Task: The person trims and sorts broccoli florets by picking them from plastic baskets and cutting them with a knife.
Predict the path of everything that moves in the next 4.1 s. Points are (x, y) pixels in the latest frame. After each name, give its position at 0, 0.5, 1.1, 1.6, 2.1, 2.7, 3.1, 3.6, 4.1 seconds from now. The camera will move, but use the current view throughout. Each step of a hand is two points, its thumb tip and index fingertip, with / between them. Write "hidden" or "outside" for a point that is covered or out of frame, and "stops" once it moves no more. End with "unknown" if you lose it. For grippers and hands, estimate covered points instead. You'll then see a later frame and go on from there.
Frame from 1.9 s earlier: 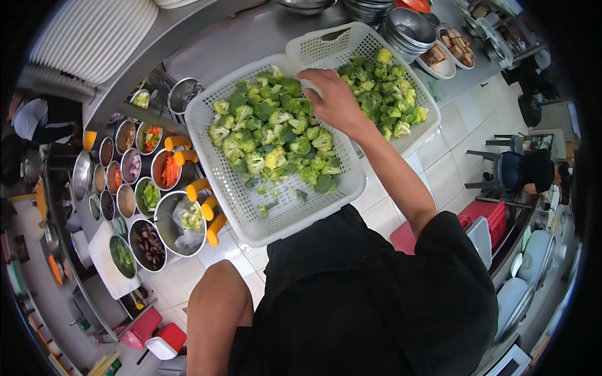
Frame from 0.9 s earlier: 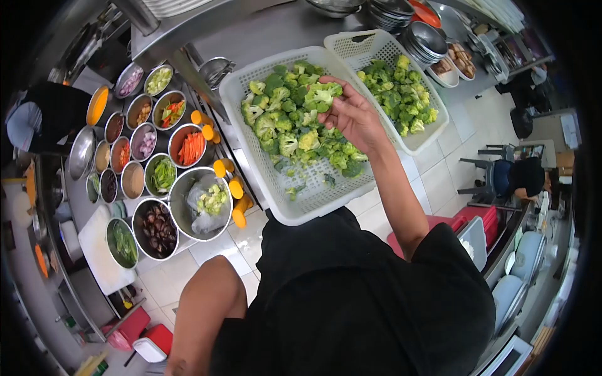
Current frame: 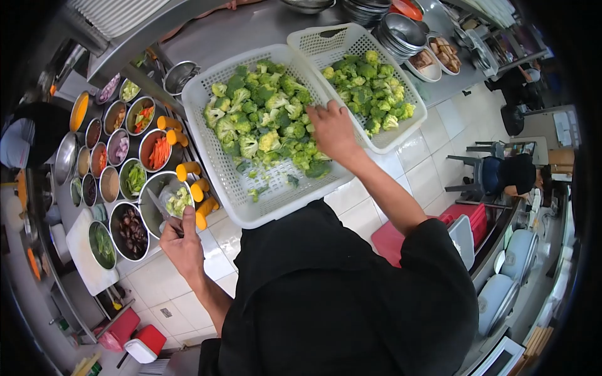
small steel knife: (160, 207) (198, 187) (222, 170) (209, 173) (208, 180) (210, 182) (207, 186) (216, 179) (214, 183)
broccoli floret: hidden (310, 132) (285, 131) (366, 60) hidden hidden hidden hidden hidden
broccoli floret: (269, 141) (269, 141) (269, 141) (269, 141) (269, 141) (271, 153) (266, 137) (308, 94) hidden
left hand: (187, 208)/(189, 232) (215, 194)/(213, 209) (235, 182)/(224, 199) (224, 182)/(216, 197) (222, 188)/(217, 201) (224, 189)/(218, 205) (221, 193)/(216, 208) (230, 188)/(224, 201) (228, 190)/(221, 206)
right hand: (321, 130)/(313, 111) (316, 140)/(315, 126) (291, 144)/(292, 121) (359, 76)/(377, 55) (305, 159)/(304, 123) (279, 157)/(264, 139) (267, 137)/(254, 128) (310, 98)/(309, 75) (302, 88)/(293, 71)

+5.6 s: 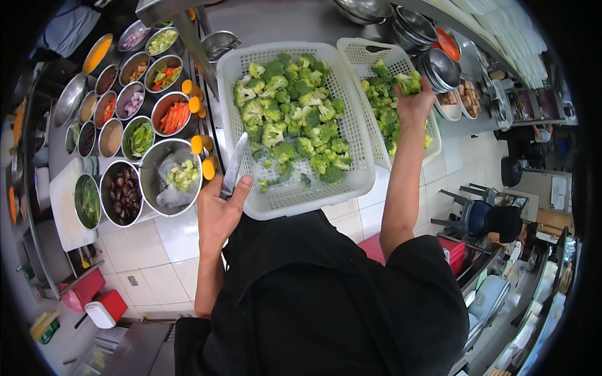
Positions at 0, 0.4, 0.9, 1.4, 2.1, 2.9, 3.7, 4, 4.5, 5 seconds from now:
small steel knife: (234, 166) (236, 164) (231, 164) (240, 163) (263, 148) (198, 168) (188, 206) (187, 169) (168, 159) (160, 175)
broccoli floret: hidden (304, 87) (316, 96) (343, 102) (302, 129) (214, 147) (192, 158) (228, 133) (380, 87) (380, 85)
left hand: (249, 178)/(233, 194) (251, 176)/(234, 194) (244, 176)/(232, 190) (254, 175)/(240, 188) (290, 172)/(245, 178) (207, 179)/(191, 189) (170, 170)/(184, 201) (177, 167)/(196, 205) (174, 161)/(162, 186) (179, 171)/(165, 190)
right hand: (418, 78)/(413, 73) (306, 88)/(318, 75) (334, 95)/(315, 75) (359, 103)/(343, 80) (308, 142)/(296, 109) (199, 173)/(187, 150) (185, 167)/(181, 151) (237, 138)/(235, 121) (388, 96)/(394, 83) (319, 88)/(312, 74)

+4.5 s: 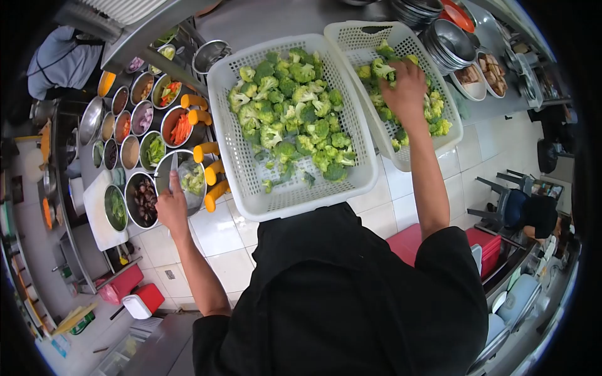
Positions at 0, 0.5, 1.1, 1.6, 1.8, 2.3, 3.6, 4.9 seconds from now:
small steel knife: (174, 169) (166, 185) (165, 172) (164, 184) (166, 186) (170, 195) (230, 173) (193, 191)
broccoli floret: hidden (299, 65) (278, 90) hidden hidden hidden hidden hidden
broccoli floret: hidden hidden hidden hidden hidden (262, 75) (281, 138) hidden
left hand: (177, 172)/(173, 193) (180, 181)/(173, 197) (178, 171)/(179, 193) (175, 185)/(176, 210) (178, 188)/(178, 213) (182, 197)/(186, 215) (244, 185)/(232, 200) (206, 196)/(207, 211)
right hand: (387, 79)/(390, 64) (312, 82)/(300, 69) (277, 101)/(275, 74) (379, 55)/(391, 36) (296, 71)/(293, 51) (255, 86)/(259, 61) (311, 123)/(263, 122) (290, 76)/(285, 57)

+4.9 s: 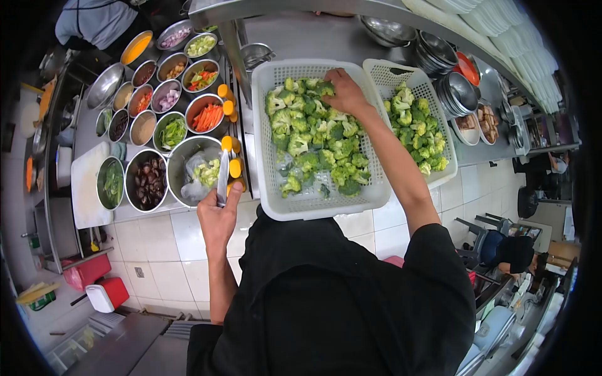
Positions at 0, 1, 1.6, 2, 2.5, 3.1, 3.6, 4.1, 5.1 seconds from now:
small steel knife: (223, 177) (231, 173) (225, 179) (233, 172) (229, 176) (225, 176) (241, 168) (230, 173) (233, 165)
broccoli floret: (325, 89) (429, 96) hidden hidden hidden hidden hidden hidden hidden
broccoli floret: hidden hidden (335, 86) (326, 90) (410, 95) hidden hidden hidden hidden
broccoli floret: hidden hidden hidden hidden hidden (333, 81) (339, 99) (393, 93) hidden
left hand: (238, 183)/(231, 200) (246, 180)/(235, 197) (240, 186)/(231, 204) (246, 181)/(235, 199) (245, 183)/(232, 202) (240, 183)/(230, 202) (255, 176)/(244, 191) (243, 181)/(232, 200) (245, 173)/(236, 188)
right hand: (329, 95)/(328, 77) (422, 90)/(438, 88) (331, 87)/(334, 74) (340, 85)/(331, 80) (406, 91)/(416, 83) (344, 76)/(337, 73) (352, 88)/(335, 87) (384, 89)/(395, 80) (320, 89)/(307, 84)

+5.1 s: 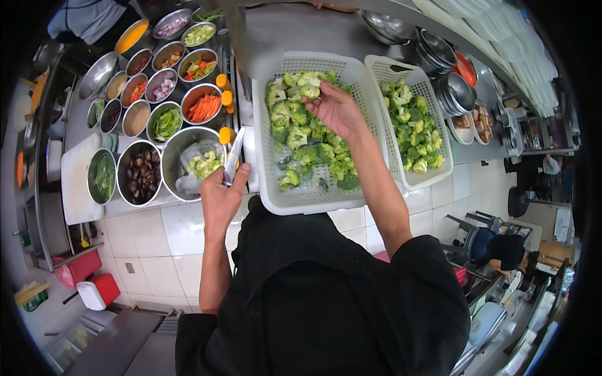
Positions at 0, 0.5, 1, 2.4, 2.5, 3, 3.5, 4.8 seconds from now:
small steel knife: (233, 157) (221, 165) (220, 168) (228, 159) (225, 159) (211, 170) (241, 157) (224, 163)
broccoli floret: (309, 86) (402, 93) hidden hidden hidden hidden hidden hidden
broccoli floret: hidden hidden hidden (279, 86) (274, 89) (298, 74) (323, 93) hidden
broccoli floret: hidden hidden hidden hidden hidden (281, 111) (281, 111) (293, 95)
left hand: (245, 166)/(235, 181) (235, 172)/(224, 191) (233, 174)/(225, 191) (242, 168)/(232, 184) (240, 167)/(231, 183) (226, 176)/(221, 193) (255, 166)/(244, 182) (238, 169)/(231, 185)
right hand: (324, 82)/(311, 77) (395, 94)/(412, 86) (276, 105)/(274, 86) (290, 88)/(287, 75) (280, 91)/(274, 82) (298, 77)/(301, 75) (337, 90)/(328, 91) (292, 98)/(289, 86)

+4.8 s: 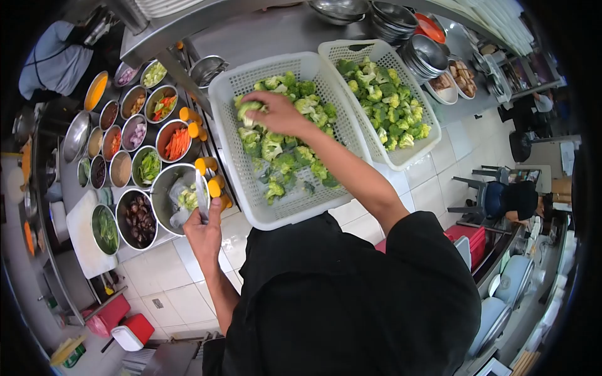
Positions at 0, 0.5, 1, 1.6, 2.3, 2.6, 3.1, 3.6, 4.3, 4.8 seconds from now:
small steel knife: (202, 196) (226, 175) (206, 191) (199, 201) (208, 186) (208, 190) (209, 187) (208, 192) (210, 193) (213, 189)
broccoli floret: (250, 111) (282, 107) hidden hidden hidden hidden hidden hidden hidden hidden
broccoli floret: (272, 146) (272, 146) (272, 146) (279, 156) (313, 112) (393, 78) hidden hidden hidden hidden
broccoli floret: hidden hidden hidden hidden hidden hidden (297, 162) (295, 138) (367, 98) hidden
left hand: (216, 198)/(215, 214) (241, 183)/(233, 198) (220, 196)/(218, 213) (212, 204)/(212, 220) (223, 191)/(220, 207) (221, 195)/(219, 210) (224, 193)/(221, 209) (223, 196)/(220, 215) (224, 196)/(222, 211) (226, 193)/(223, 213)
right hand: (250, 114)/(245, 103) (305, 95)/(298, 92) (312, 108)/(317, 89) (280, 162)/(280, 150) (325, 100)/(308, 95) (388, 75)/(406, 66) (308, 167)/(289, 158) (311, 134)/(298, 119) (375, 84)/(364, 75) (324, 145)/(321, 123)

